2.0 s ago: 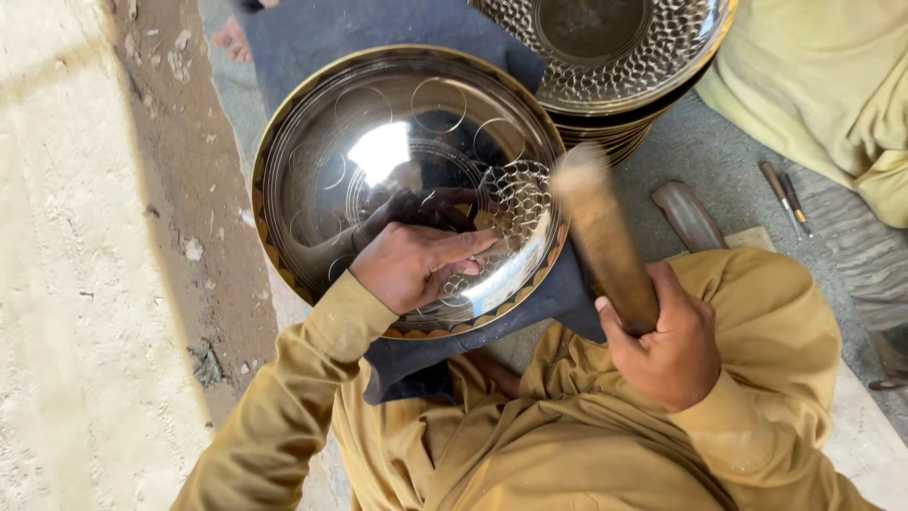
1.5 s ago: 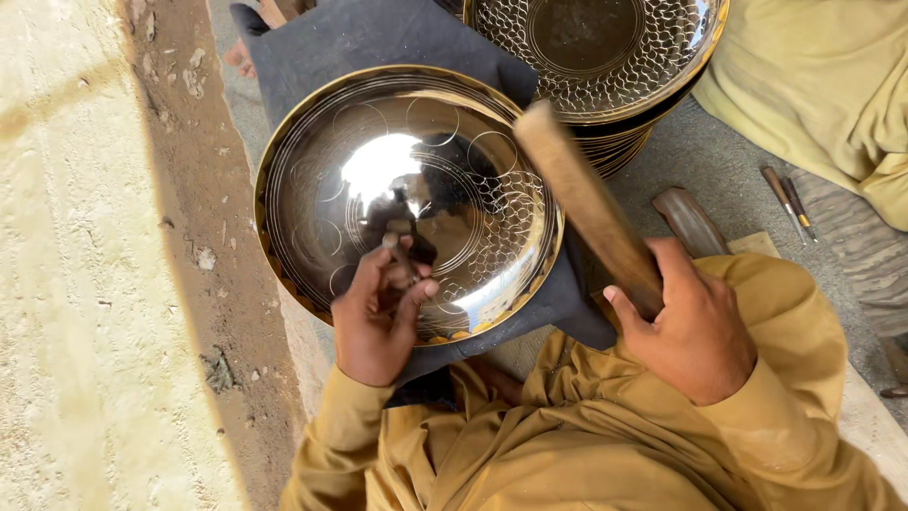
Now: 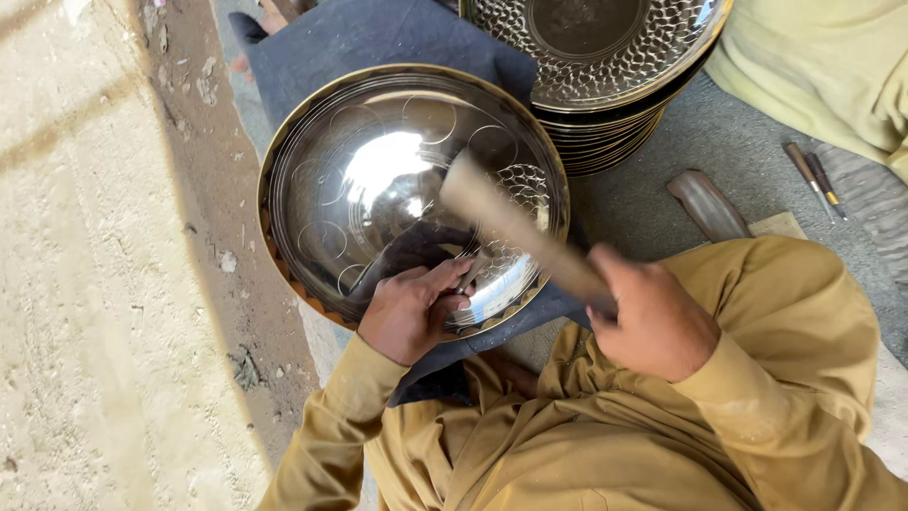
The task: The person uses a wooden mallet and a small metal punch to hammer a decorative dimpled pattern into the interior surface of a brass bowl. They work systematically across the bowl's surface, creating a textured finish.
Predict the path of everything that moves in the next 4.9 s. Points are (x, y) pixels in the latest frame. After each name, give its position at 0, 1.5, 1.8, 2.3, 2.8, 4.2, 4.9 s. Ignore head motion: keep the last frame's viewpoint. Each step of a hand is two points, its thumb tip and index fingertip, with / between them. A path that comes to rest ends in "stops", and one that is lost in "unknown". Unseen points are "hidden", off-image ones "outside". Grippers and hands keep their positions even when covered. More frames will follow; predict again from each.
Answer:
wooden mallet stick: (546, 248) (592, 276) (578, 242) (539, 211) (576, 228) (565, 262) (448, 237)
small metal punch: (470, 273) (495, 270) (472, 272) (401, 289) (428, 277) (454, 276) (399, 288)
left hand: (463, 303)/(470, 258) (457, 295)/(493, 259) (466, 292)/(475, 258) (443, 285)/(419, 283) (450, 283)/(438, 263) (444, 291)/(455, 248) (435, 281)/(412, 289)
right hand: (586, 302)/(594, 264) (623, 327)/(632, 275) (615, 305)/(609, 256) (509, 224)/(495, 192) (631, 256)/(595, 204) (624, 290)/(614, 240) (473, 232)/(452, 191)

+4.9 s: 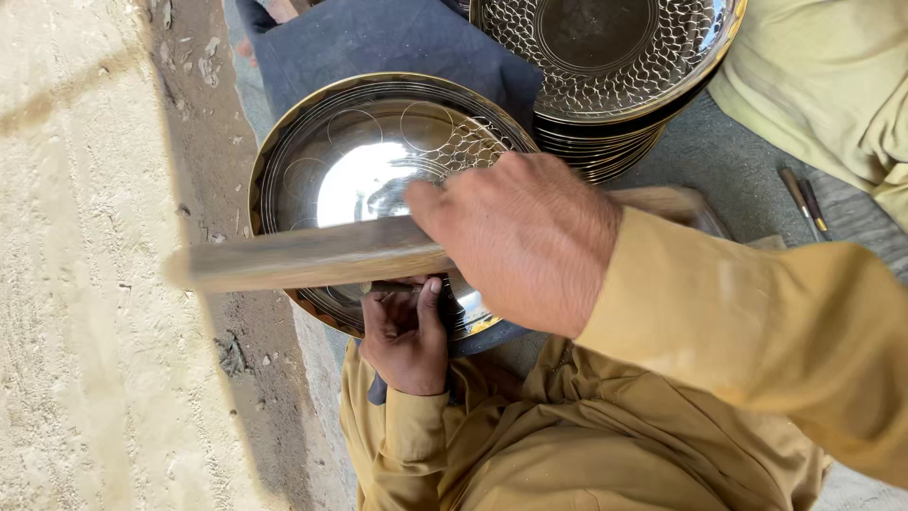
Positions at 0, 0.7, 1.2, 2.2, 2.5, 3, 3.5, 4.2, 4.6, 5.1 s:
wooden mallet stick: (447, 244) (576, 207) (576, 259) (568, 271) (497, 221) (534, 197) (515, 199) (578, 282) (592, 324) (592, 298)
small metal punch: (394, 288) (412, 292) (458, 265) (467, 272) (412, 280) (402, 292) (404, 294) (477, 274) (503, 298) (501, 292)
left hand: (431, 283)/(408, 290) (442, 281)/(421, 272) (453, 282)/(463, 255) (462, 292)/(464, 251) (437, 290)/(420, 274) (440, 288)/(412, 292) (441, 285)/(415, 284) (473, 296)/(476, 258) (485, 317)/(513, 286) (459, 302)/(508, 282)
right hand: (473, 240)/(454, 198) (502, 215)/(502, 184) (636, 315)/(631, 266) (611, 310)/(610, 257) (557, 246)/(526, 206) (485, 231)/(476, 207) (481, 234)/(478, 203) (623, 328)/(635, 282) (591, 363)/(607, 339) (602, 343)/(625, 317)

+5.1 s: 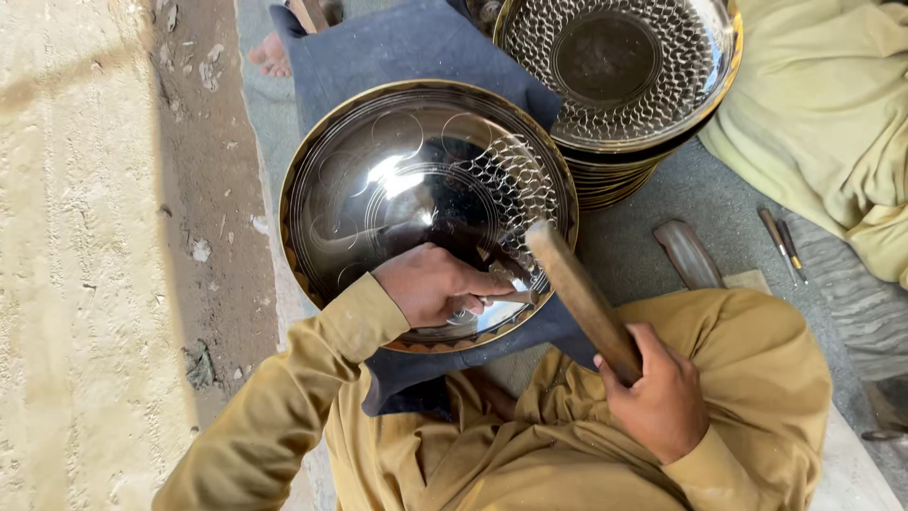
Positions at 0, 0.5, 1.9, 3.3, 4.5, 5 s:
wooden mallet stick: (592, 309) (601, 280) (589, 227) (598, 282) (603, 308) (621, 280)
small metal punch: (511, 297) (480, 279) (425, 276) (506, 279) (528, 283) (489, 283)
left hand: (468, 305)/(519, 287) (470, 297)/(483, 264) (458, 287)/(437, 276) (485, 296)/(506, 259) (482, 295)/(529, 273) (479, 305)/(495, 266)
right hand: (600, 352)/(622, 328) (613, 340)/(626, 307) (612, 253)/(586, 197) (634, 333)/(644, 297) (608, 362)/(630, 335) (622, 344)/(641, 307)

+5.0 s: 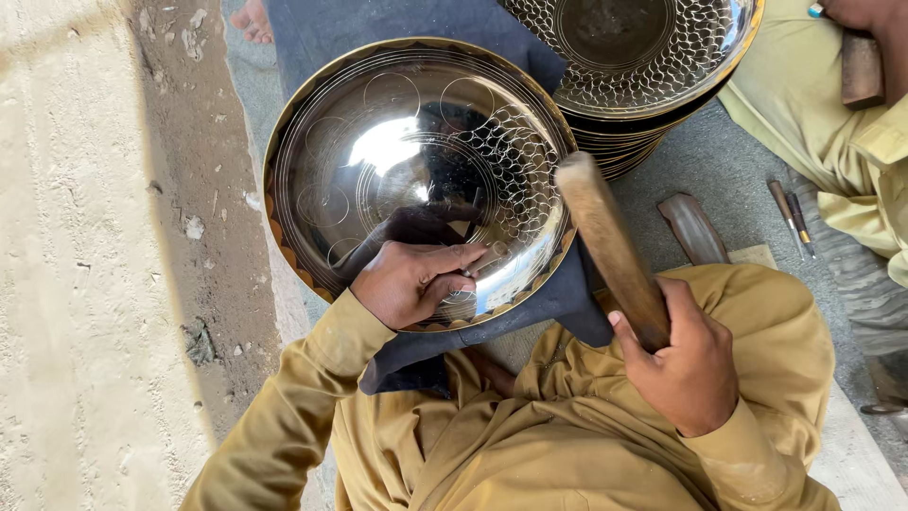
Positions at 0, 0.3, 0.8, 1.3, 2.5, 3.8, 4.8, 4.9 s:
wooden mallet stick: (617, 258) (583, 289) (696, 280) (600, 139) (629, 261) (608, 224) (570, 259) (578, 229)
small metal punch: (481, 261) (491, 264) (345, 364) (455, 229) (510, 246) (453, 252) (480, 259) (425, 239)
left hand: (470, 284)/(487, 243) (450, 282)/(498, 252) (383, 383)/(354, 330) (462, 272)/(456, 214) (462, 258)/(512, 225) (461, 275)/(452, 231) (482, 285)/(492, 240) (440, 264)/(429, 221)
right hand: (617, 323)/(637, 286) (610, 349)/(625, 309) (646, 337)/(675, 322) (576, 224)/(603, 182) (612, 315)/(629, 282) (618, 241)/(588, 198) (602, 315)/(609, 267) (601, 282)/(621, 249)

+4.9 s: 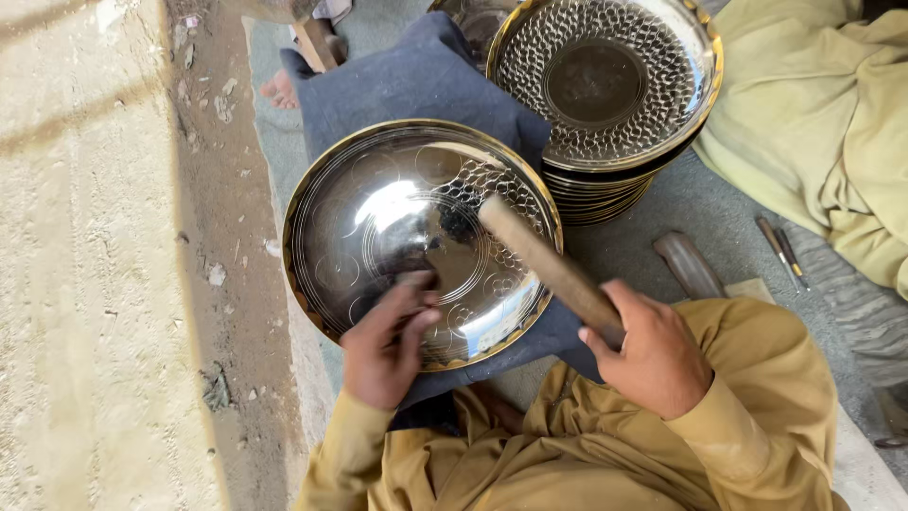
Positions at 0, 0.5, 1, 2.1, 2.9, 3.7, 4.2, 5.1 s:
wooden mallet stick: (560, 280) (561, 254) (559, 250) (615, 273) (664, 246) (603, 279) (630, 300) (588, 282)
small metal punch: (417, 291) (357, 254) (464, 262) (501, 274) (502, 268) (467, 277) (498, 284) (489, 272)
shiny brass-rimmed bowl with partial pattern: (423, 246) (441, 252) (433, 249) (427, 236) stops
left hand: (431, 314)/(421, 274) (378, 270)/(351, 240) (482, 290)/(468, 245) (486, 291)/(503, 255) (487, 291)/(500, 251) (479, 293)/(472, 269) (478, 299)/(504, 262) (460, 301)/(491, 258)
right hand: (583, 329)/(600, 297) (558, 316)/(583, 289) (551, 317)/(583, 280) (649, 328)/(653, 285) (641, 314)/(662, 276) (633, 301)/(615, 246) (614, 351)/(632, 315) (635, 320)/(632, 277)

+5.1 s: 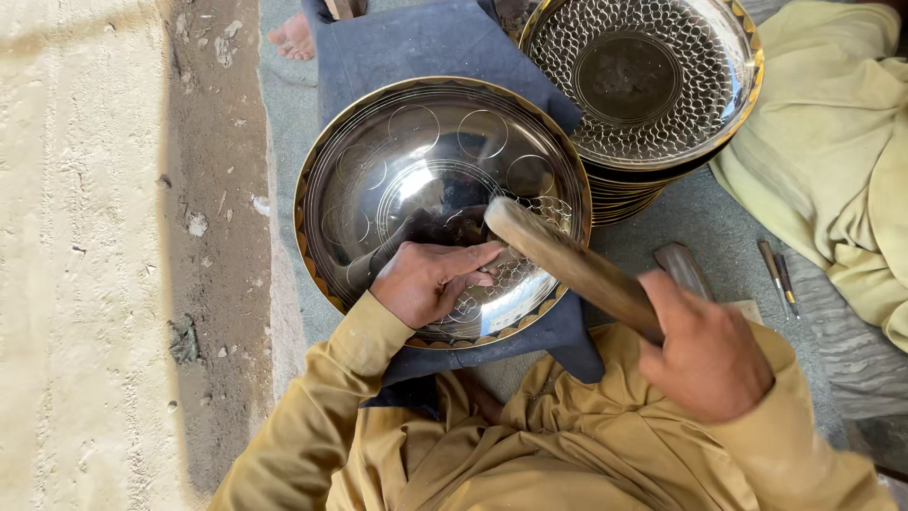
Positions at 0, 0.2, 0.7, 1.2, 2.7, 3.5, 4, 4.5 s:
wooden mallet stick: (596, 281) (583, 263) (608, 258) (619, 275) (589, 261) (571, 323) (600, 267) (554, 241)
small metal punch: (497, 260) (477, 260) (445, 266) (495, 275) (426, 288) (511, 290) (472, 260) (433, 262)
left hand: (462, 286)/(501, 246) (477, 276)/(483, 236) (463, 277)/(446, 248) (475, 289)/(505, 258) (455, 277)/(448, 260) (457, 295)/(519, 279) (463, 286)/(472, 245) (446, 277)/(433, 257)
right hand: (639, 324)/(643, 281) (639, 303)/(632, 249) (619, 266)/(606, 237) (628, 344)/(642, 308) (613, 283)/(593, 240) (584, 362)/(605, 346) (610, 324)/(637, 287) (584, 268)/(575, 229)

